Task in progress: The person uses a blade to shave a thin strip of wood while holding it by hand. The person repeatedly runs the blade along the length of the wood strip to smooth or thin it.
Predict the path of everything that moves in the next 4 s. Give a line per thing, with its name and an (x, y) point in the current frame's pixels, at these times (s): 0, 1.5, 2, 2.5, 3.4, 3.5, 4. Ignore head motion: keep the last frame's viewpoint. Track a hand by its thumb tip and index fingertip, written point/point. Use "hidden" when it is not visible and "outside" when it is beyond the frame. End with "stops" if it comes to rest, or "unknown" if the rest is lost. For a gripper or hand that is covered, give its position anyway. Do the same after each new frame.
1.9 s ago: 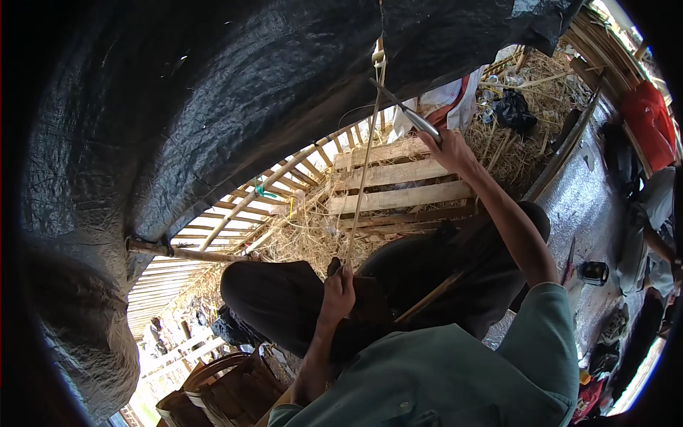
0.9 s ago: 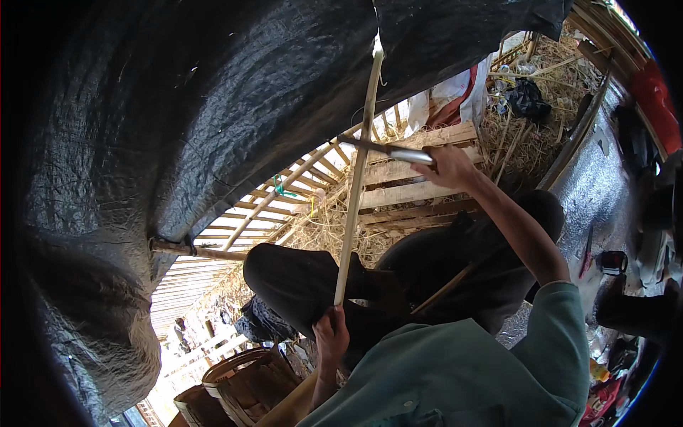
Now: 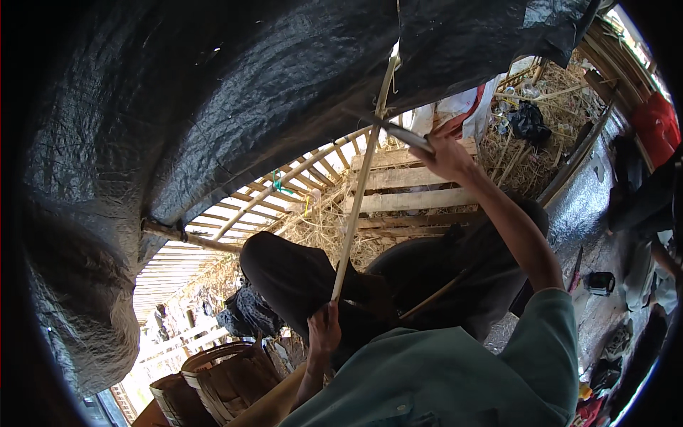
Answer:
metal-handled knife: (392, 129) (390, 137) (389, 165) (394, 111) (376, 109) (376, 143) (347, 200)
long thin bamboo strip: (362, 181) (356, 190) (358, 203) (360, 213) (316, 337) (316, 349) (348, 259)
left hand: (332, 303)/(332, 311) (324, 328)/(320, 318) (326, 346)/(321, 345) (326, 337)/(332, 350) (316, 359)/(310, 374) (318, 378)/(310, 391) (344, 300)/(314, 293)
right hand: (413, 157)/(428, 149) (421, 142)/(431, 128) (418, 149)/(421, 129) (419, 123)/(431, 114) (399, 136)/(405, 124) (392, 161)/(389, 150) (383, 207)/(393, 185)

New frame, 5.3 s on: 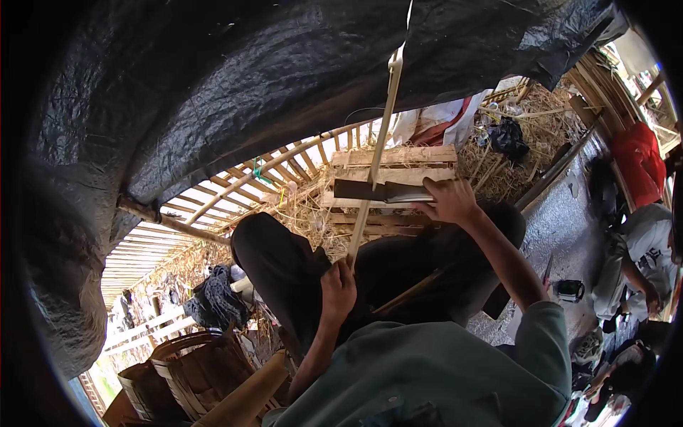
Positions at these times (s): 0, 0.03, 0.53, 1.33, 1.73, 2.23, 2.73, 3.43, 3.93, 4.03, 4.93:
metal-handled knife: (385, 192) (382, 187) (400, 167) (392, 186) (417, 118) (396, 122) (397, 146) (402, 144) (387, 225) (415, 128) (383, 177)
long thin bamboo strip: (372, 181) (370, 176) (377, 174) (377, 190) (383, 195) (366, 194) (373, 203) (379, 193) (376, 196) (381, 201) (370, 198)
left hand: (341, 256)/(342, 259) (342, 256)/(343, 259) (348, 261)/(349, 263) (349, 286)/(351, 290) (349, 306)/(349, 313) (340, 333)/(339, 334) (340, 270)/(360, 282) (361, 268)/(364, 290) (356, 263)/(362, 284) (361, 264)/(364, 283) (351, 289)/(356, 303)
right hand: (409, 208)/(425, 194) (410, 209)/(426, 196) (413, 195)/(427, 182) (419, 184)/(431, 167) (430, 152)/(442, 142) (417, 135)/(430, 127) (425, 166)/(438, 151) (435, 161)/(443, 143) (424, 209)/(425, 188) (436, 157)/(446, 146) (412, 183)/(420, 169)

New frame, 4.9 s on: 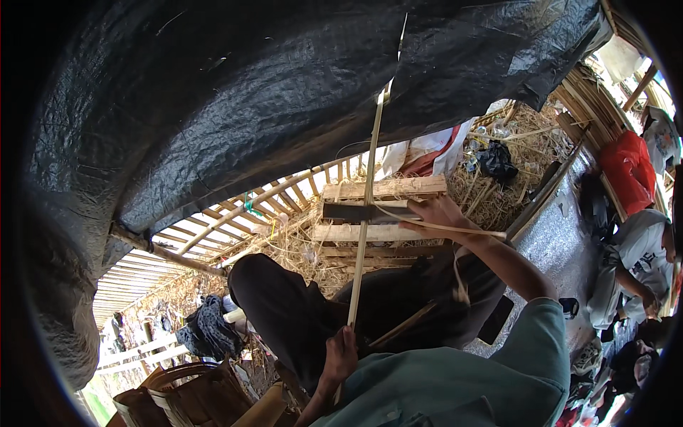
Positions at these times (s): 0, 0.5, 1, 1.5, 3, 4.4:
metal-handled knife: (375, 212) (405, 131) (385, 152) (394, 124) (368, 192) (449, 94)
long thin bamboo strip: (363, 235) (364, 235) (359, 240) (372, 233) (349, 247) (401, 203)
left hand: (348, 324)/(353, 338) (351, 335)/(354, 343) (350, 337)/(354, 347) (349, 357)/(359, 372) (331, 370)/(340, 381) (397, 253)/(388, 267)
right hand: (404, 218)/(412, 202) (414, 134)/(428, 144) (408, 165)/(424, 160) (405, 150)/(415, 136) (392, 193)/(403, 176) (433, 120)/(432, 127)

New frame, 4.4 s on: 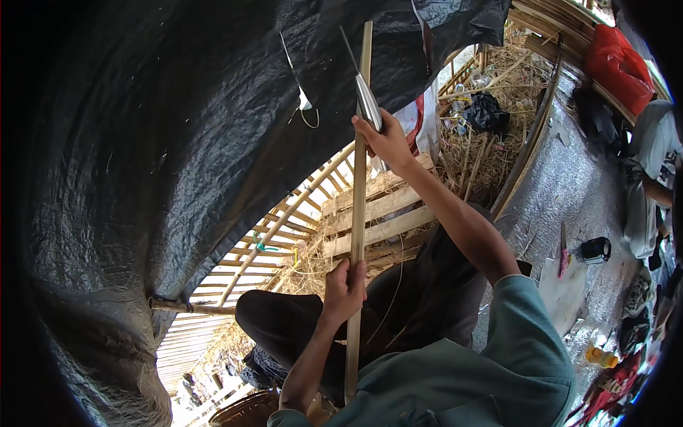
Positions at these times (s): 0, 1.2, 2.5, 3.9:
metal-handled knife: (361, 83) (371, 128) (382, 108) (378, 114)
long thin bamboo strip: (359, 208) (381, 230) (310, 215) (319, 225)
left hand: (364, 259)/(362, 274) (379, 269)/(384, 275) (296, 337)/(319, 351) (382, 154)/(361, 129)
right hand: (353, 117)/(361, 122) (391, 147)/(399, 136) (386, 137)/(397, 133) (384, 137)/(395, 134)

